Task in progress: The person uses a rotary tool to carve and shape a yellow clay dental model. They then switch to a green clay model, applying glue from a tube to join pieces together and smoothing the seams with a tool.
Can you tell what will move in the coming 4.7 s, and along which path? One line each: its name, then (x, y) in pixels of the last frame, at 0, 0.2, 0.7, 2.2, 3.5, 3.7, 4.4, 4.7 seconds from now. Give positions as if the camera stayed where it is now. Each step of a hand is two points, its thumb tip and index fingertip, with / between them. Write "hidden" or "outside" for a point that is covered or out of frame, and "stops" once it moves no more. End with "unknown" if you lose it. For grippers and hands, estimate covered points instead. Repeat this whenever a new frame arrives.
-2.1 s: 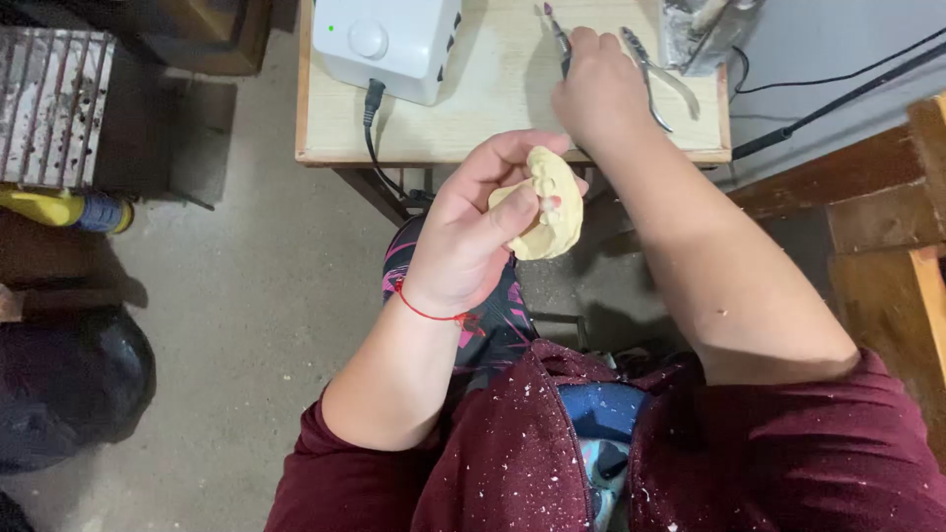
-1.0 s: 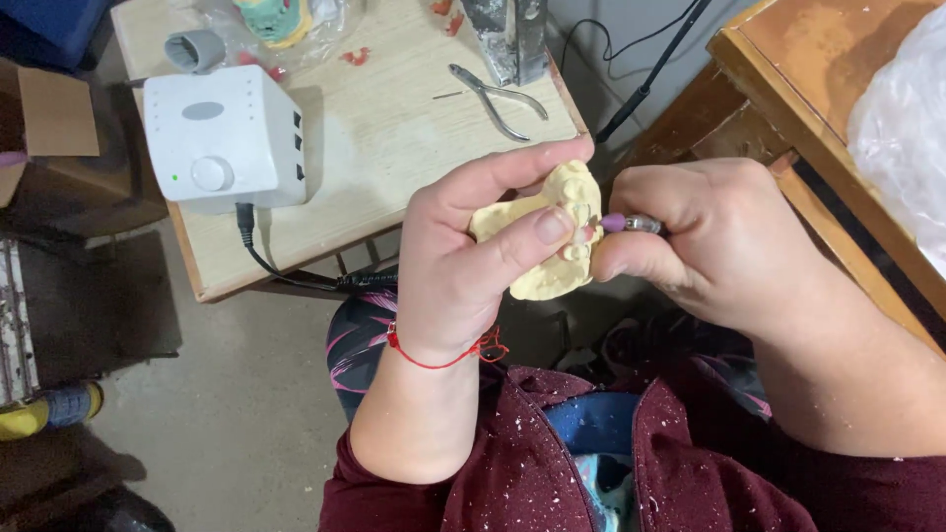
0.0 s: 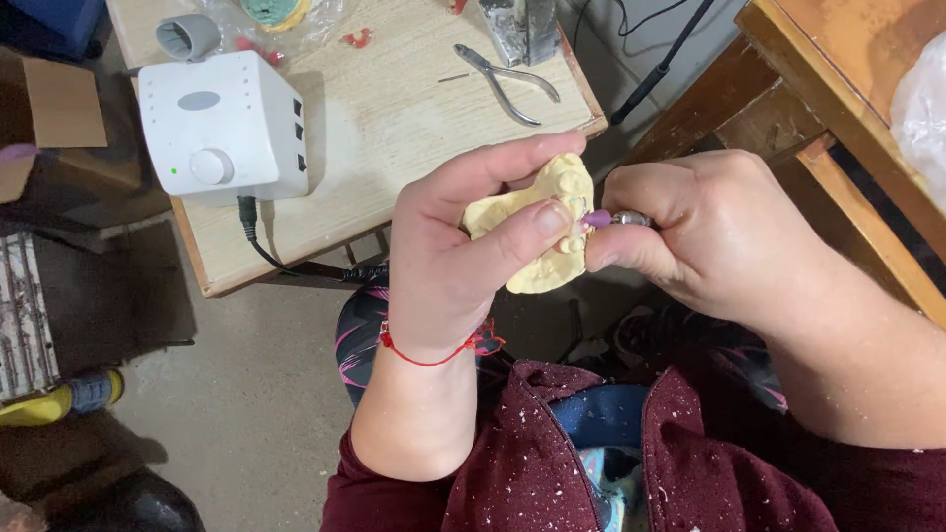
yellow dental model: (540, 228) (540, 226) (536, 221) (519, 222) stops
rotary tool with purple bit: (631, 219) (628, 220) (624, 221) (610, 221) (613, 217) (610, 221) (608, 223) (616, 222)
left hand: (560, 212)/(568, 148) (563, 209)/(570, 147) (557, 201)/(567, 145) (543, 202)/(553, 149) (539, 214)/(542, 153) (537, 213)/(540, 153) (536, 215)/(537, 155) (539, 212)/(549, 151)
right hand: (588, 259)/(618, 228) (587, 261)/(620, 229) (578, 255)/(617, 226) (562, 249)/(632, 225) (553, 246)/(645, 224) (553, 249)/(640, 223) (553, 247)/(641, 224) (562, 259)/(635, 228)

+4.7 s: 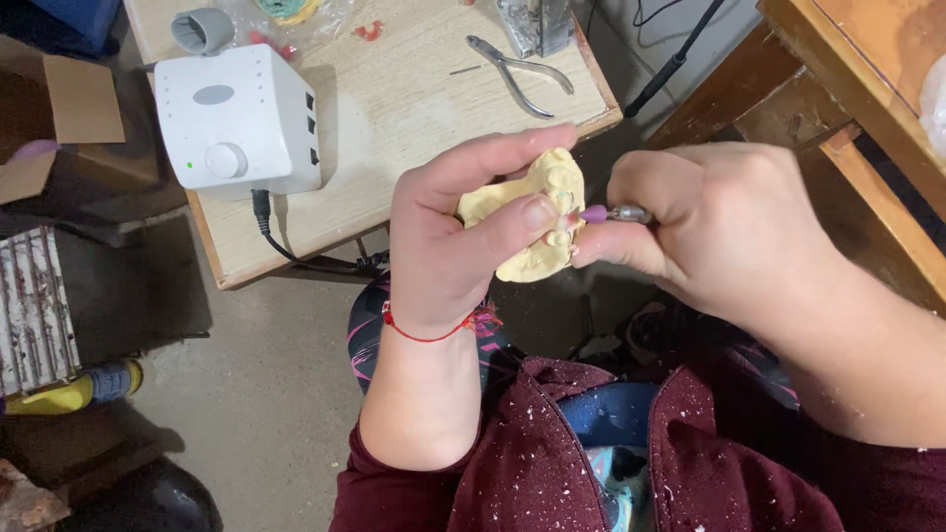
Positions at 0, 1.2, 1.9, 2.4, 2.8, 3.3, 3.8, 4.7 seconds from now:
right hand: (574, 252)/(649, 221) (576, 246)/(614, 218) (573, 241)/(638, 219) (574, 245)/(654, 219) (579, 244)/(656, 218) (576, 246)/(645, 220) (577, 245)/(643, 219) (575, 245)/(666, 221)

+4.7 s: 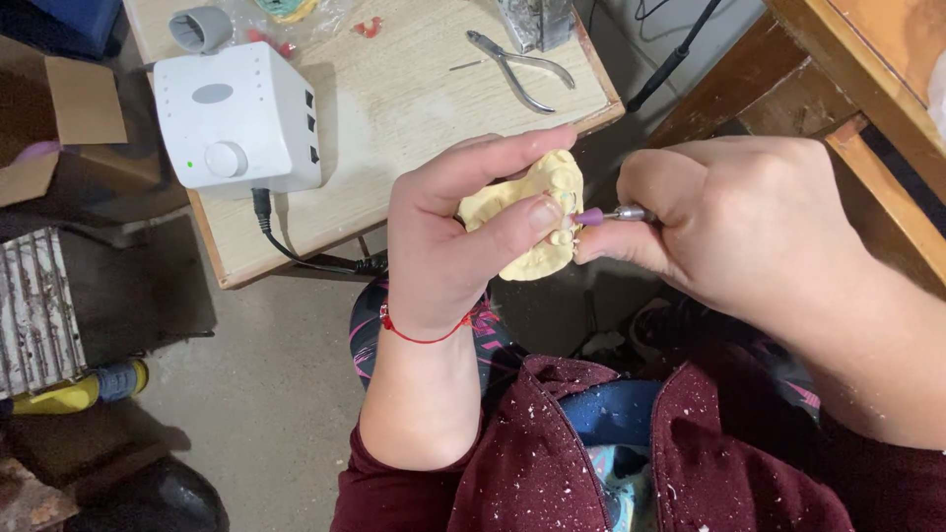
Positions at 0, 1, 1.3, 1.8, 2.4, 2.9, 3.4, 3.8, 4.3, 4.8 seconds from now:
left hand: (555, 205)/(560, 140) (553, 202)/(559, 140) (550, 201)/(559, 140) (550, 205)/(558, 140) (547, 202)/(551, 139) (523, 213)/(563, 140) (526, 208)/(575, 143) (557, 202)/(571, 136) stops
right hand: (575, 242)/(667, 217) (576, 235)/(664, 214) (573, 235)/(665, 218) (570, 238)/(665, 218) (572, 237)/(667, 220) (586, 255)/(638, 217) (593, 251)/(634, 219) (587, 256)/(638, 231) (580, 248)/(630, 239) (583, 254)/(626, 238)

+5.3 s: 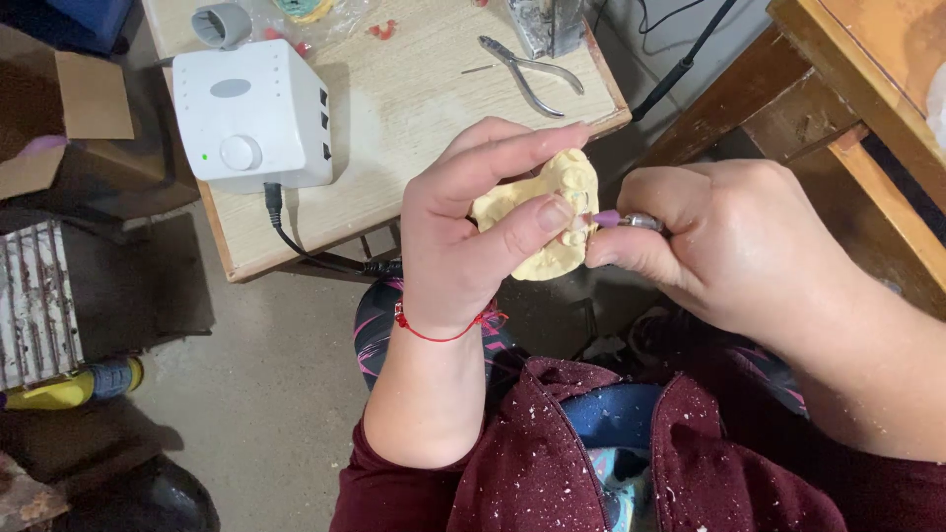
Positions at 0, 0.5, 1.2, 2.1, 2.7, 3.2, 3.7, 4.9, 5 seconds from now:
yellow dental model: (545, 216) (546, 221) (544, 220) (546, 214) (554, 212) (551, 214) (554, 214) (597, 213) (596, 212)
rotary tool with purple bit: (641, 222) (638, 227) (638, 226) (701, 296) (723, 252) (697, 217) (683, 223) (736, 239) (732, 237)
left hand: (568, 200)/(571, 135) (571, 208)/(574, 143) (571, 208)/(578, 143) (557, 194)/(571, 135) (572, 198)/(582, 134) (583, 200)/(583, 138) (586, 203)/(586, 139) (591, 223)/(591, 192) (587, 221)/(591, 189)
right hand: (591, 255)/(656, 237) (588, 260)/(653, 239) (590, 255)/(658, 236) (692, 341)/(580, 221) (626, 238)/(629, 204) (595, 221)/(602, 199) (608, 210)/(614, 205) (650, 210)/(642, 155) (657, 212)/(640, 155)

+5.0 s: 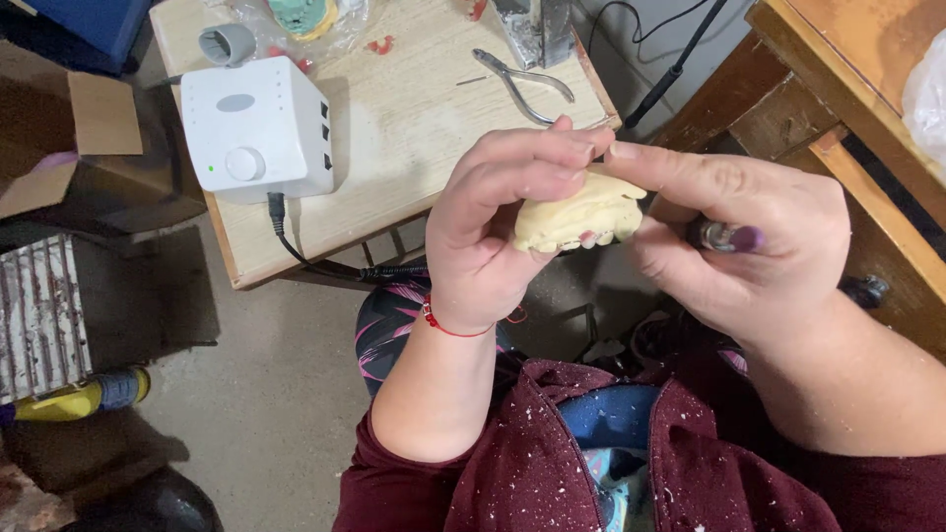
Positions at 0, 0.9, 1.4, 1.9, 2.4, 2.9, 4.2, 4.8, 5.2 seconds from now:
yellow dental model: (578, 211) (594, 201) (595, 201) (582, 198) (604, 227) (597, 230) (601, 248) stops
rotary tool with purple bit: (712, 235) (745, 182) (752, 160) (713, 222) (703, 205) (687, 195) (680, 216) (696, 196) (682, 202)
left hand: (570, 220)/(572, 191) (590, 202)/(596, 166) (592, 200)/(596, 158) (583, 211)/(568, 157) (606, 212)/(601, 191) (571, 188)/(581, 176) (582, 245)/(587, 160) (656, 318)/(587, 129) (657, 312)/(588, 129)
right hand: (642, 212)/(622, 159) (617, 212)/(625, 181) (663, 143)/(652, 181) (608, 242)/(624, 182) (611, 214)/(629, 214) (610, 201)/(621, 223) (629, 209)/(626, 259) (621, 222)/(660, 202) (616, 227)/(654, 200)

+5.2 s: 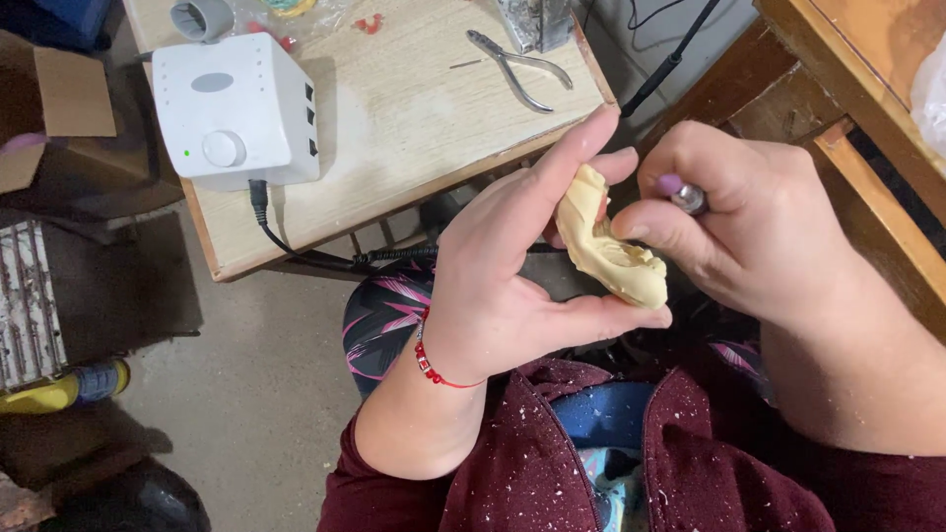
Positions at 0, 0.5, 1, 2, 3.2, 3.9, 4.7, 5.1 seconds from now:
rotary tool with purple bit: (689, 198) (657, 212) (647, 212) (651, 213) (642, 218) (653, 217) stops
left hand: (665, 315)/(598, 119) (667, 308)/(598, 134) (655, 302)/(600, 129) (657, 300)/(606, 140) (650, 304)/(601, 138) (636, 316)/(592, 166) (632, 301)/(602, 165) (626, 302)/(601, 159)
right hand: (620, 223)/(659, 195) (603, 237)/(679, 215) (600, 228)/(683, 219) (603, 233)/(670, 225) (597, 232)/(693, 225) (593, 230)/(715, 223) (589, 225)/(724, 228) (590, 223)/(724, 225)

